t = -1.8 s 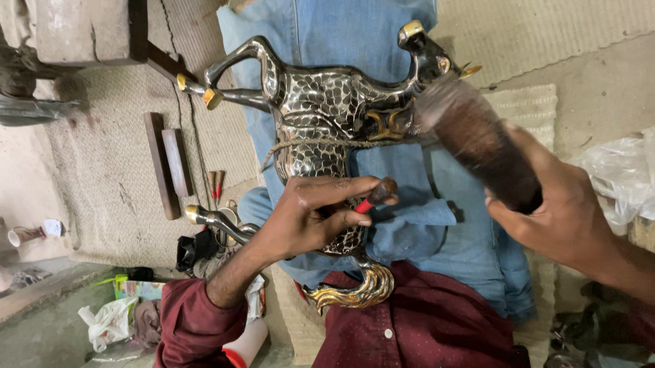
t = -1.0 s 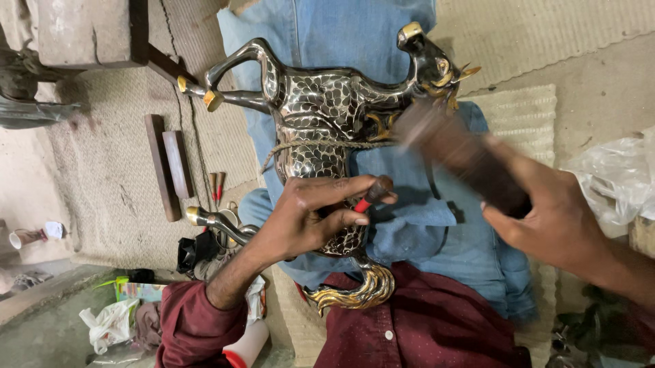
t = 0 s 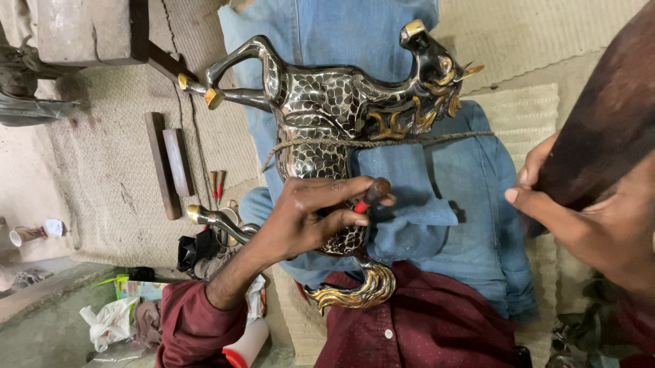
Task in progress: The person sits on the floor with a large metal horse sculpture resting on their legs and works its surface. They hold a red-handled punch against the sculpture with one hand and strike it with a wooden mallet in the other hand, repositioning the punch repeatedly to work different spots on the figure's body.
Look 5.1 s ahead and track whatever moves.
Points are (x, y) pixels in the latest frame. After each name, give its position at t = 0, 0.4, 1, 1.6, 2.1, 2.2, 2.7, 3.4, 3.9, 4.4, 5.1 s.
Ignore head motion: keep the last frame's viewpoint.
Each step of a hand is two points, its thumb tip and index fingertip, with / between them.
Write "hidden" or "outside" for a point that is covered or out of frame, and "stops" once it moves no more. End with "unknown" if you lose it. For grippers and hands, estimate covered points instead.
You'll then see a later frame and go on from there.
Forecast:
dark wooden mallet: (604, 128) (507, 136) (442, 178) (464, 167) (460, 158) (459, 168) (493, 149) (440, 176) (443, 176) (443, 177) (545, 113)
right hand: (512, 190)/(534, 172) (491, 200)/(492, 160) (496, 199)/(486, 145) (488, 212)/(473, 158) (491, 201)/(478, 155) (492, 202)/(485, 146) (493, 204)/(500, 140) (477, 201)/(477, 141) (495, 208)/(486, 152) (491, 201)/(482, 145) (487, 198)/(495, 164)

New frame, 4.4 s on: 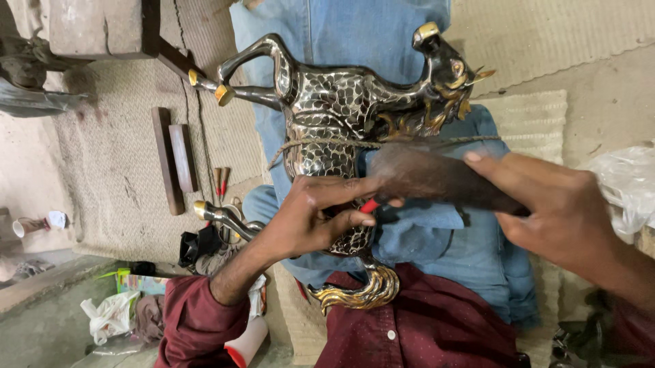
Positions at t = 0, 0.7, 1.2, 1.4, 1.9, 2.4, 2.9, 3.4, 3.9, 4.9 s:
dark wooden mallet: (448, 180) (553, 119) (457, 175) (495, 144) (445, 179) (471, 154) (475, 150) (443, 174) (459, 161) (495, 133)
right hand: (495, 206)/(488, 150) (492, 203)/(501, 168) (490, 209)/(480, 145) (495, 203)/(490, 146) (490, 206)/(485, 138) (490, 206)/(488, 129) (485, 208)/(477, 148) (488, 205)/(483, 149) (486, 203)/(485, 133) (491, 201)/(494, 136)

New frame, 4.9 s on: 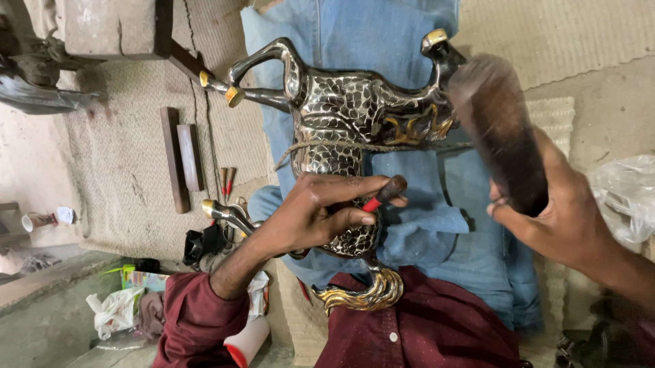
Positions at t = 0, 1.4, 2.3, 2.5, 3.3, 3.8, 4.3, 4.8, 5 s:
dark wooden mallet: (501, 138) (592, 223) (595, 226) (575, 209) (535, 236) (521, 215) (473, 175) (375, 239) (359, 245)
red-handled metal punch: (372, 204) (215, 254) (288, 280) (289, 282) hidden hidden hidden hidden hidden
red-handled metal punch: (305, 290) (305, 290) (305, 290) (307, 287) (296, 309) (351, 267) (402, 289) hidden hidden
left hand: (373, 226)/(394, 177) (235, 254)/(219, 243) (307, 273)/(297, 277) (317, 274)/(311, 279) (324, 228)/(296, 203) (334, 224)/(306, 192) (332, 231)/(314, 210) (320, 240)/(304, 227) (325, 253)/(296, 232)
right hand: (496, 206)/(500, 141) (489, 208)/(517, 186) (492, 208)/(524, 188) (486, 207)/(511, 184) (464, 216)/(494, 193) (457, 215)/(474, 206) (464, 244)/(485, 219) (452, 261)/(462, 216) (457, 262)/(454, 217)

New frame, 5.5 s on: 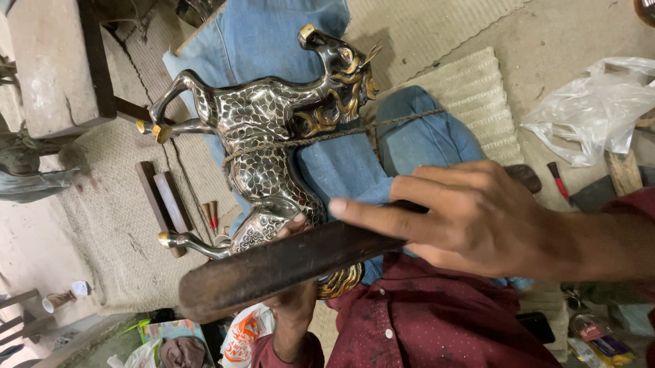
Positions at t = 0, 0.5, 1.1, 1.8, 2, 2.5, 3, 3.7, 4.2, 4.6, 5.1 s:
dark wooden mallet: (327, 248) (302, 266) (353, 217) (356, 211) (355, 212) (338, 206) (376, 199) (383, 197) (346, 190) (326, 203) (376, 184)
left hand: (256, 289)/(290, 225) (279, 280)/(284, 228) (304, 239)/(287, 229) (301, 238)/(290, 231) (302, 238)/(289, 232) (302, 241)/(294, 234) (301, 237)/(294, 230) (308, 237)/(291, 230) (302, 235)/(281, 229) (305, 238)/(290, 234) (301, 238)/(277, 233)
right hand: (386, 227)/(339, 210) (379, 220)/(334, 236) (395, 190)/(321, 203) (415, 187)/(340, 186) (407, 187)/(340, 182) (410, 178)/(344, 183) (411, 175)/(349, 178) (420, 179)/(344, 182) (418, 162)/(352, 158) (419, 182)/(328, 166) (407, 172)/(321, 178)

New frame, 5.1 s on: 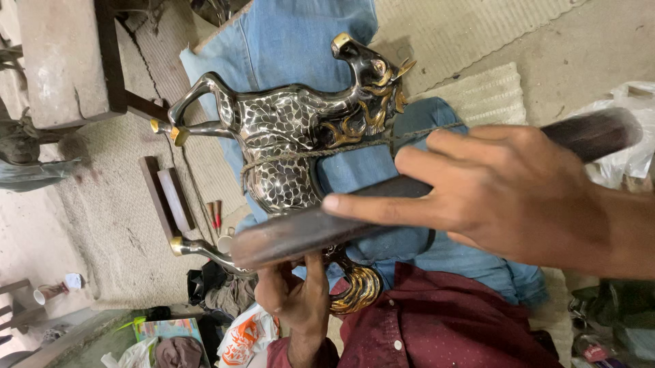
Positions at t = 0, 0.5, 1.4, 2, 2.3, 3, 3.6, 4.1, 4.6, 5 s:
dark wooden mallet: (399, 199) (373, 204) (341, 190) (393, 191) (472, 165) (567, 192) (531, 206) (452, 207) (499, 204) (454, 207)
red-handled metal punch: hidden hidden (300, 238) (304, 242) (250, 260) (358, 208) (367, 225) (368, 226) stops
left hand: (310, 244)/(286, 239) (308, 242)/(285, 235) (314, 239)/(295, 238) (312, 246)/(292, 234) (276, 250)/(262, 238) (362, 230)/(368, 187) (362, 242)/(386, 207) (358, 237)/(388, 207) (369, 247)/(393, 213) (366, 244)/(392, 209)
right hand: (428, 187)/(346, 192) (426, 195)/(327, 175) (438, 177)/(340, 170) (444, 169)/(365, 164) (452, 199)/(470, 151) (475, 238)/(496, 221) (485, 239)/(523, 207) (475, 238)/(488, 202) (477, 229)/(493, 201) (477, 225)/(487, 198)

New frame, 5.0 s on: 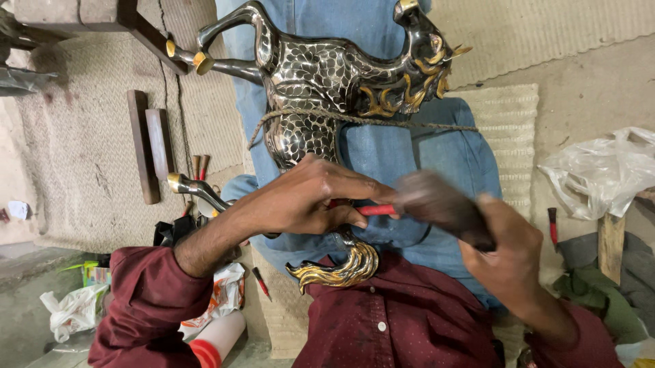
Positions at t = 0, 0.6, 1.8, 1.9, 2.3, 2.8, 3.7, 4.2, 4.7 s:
dark wooden mallet: (445, 210) (449, 210) (474, 208) (517, 216) (498, 195) (513, 194) (458, 190) (490, 164) (423, 197)
red-handled metal punch: (372, 210) (373, 209) (355, 187) (357, 189) (371, 199) (367, 202) (366, 195) stops
left hand: (363, 224)/(399, 194) (363, 229)/(393, 196) (351, 210)/(369, 169) (357, 211)/(376, 167) (359, 214)/(393, 178) (356, 217)/(388, 184) (357, 216)/(381, 176) stops
right hand: (462, 230)/(480, 206) (466, 232)/(470, 204) (445, 232)/(470, 200) (442, 228)/(465, 213) (450, 228)/(473, 216) (450, 235)/(458, 223) (447, 225)/(479, 181) (443, 225)/(454, 191) (448, 222)/(461, 191)

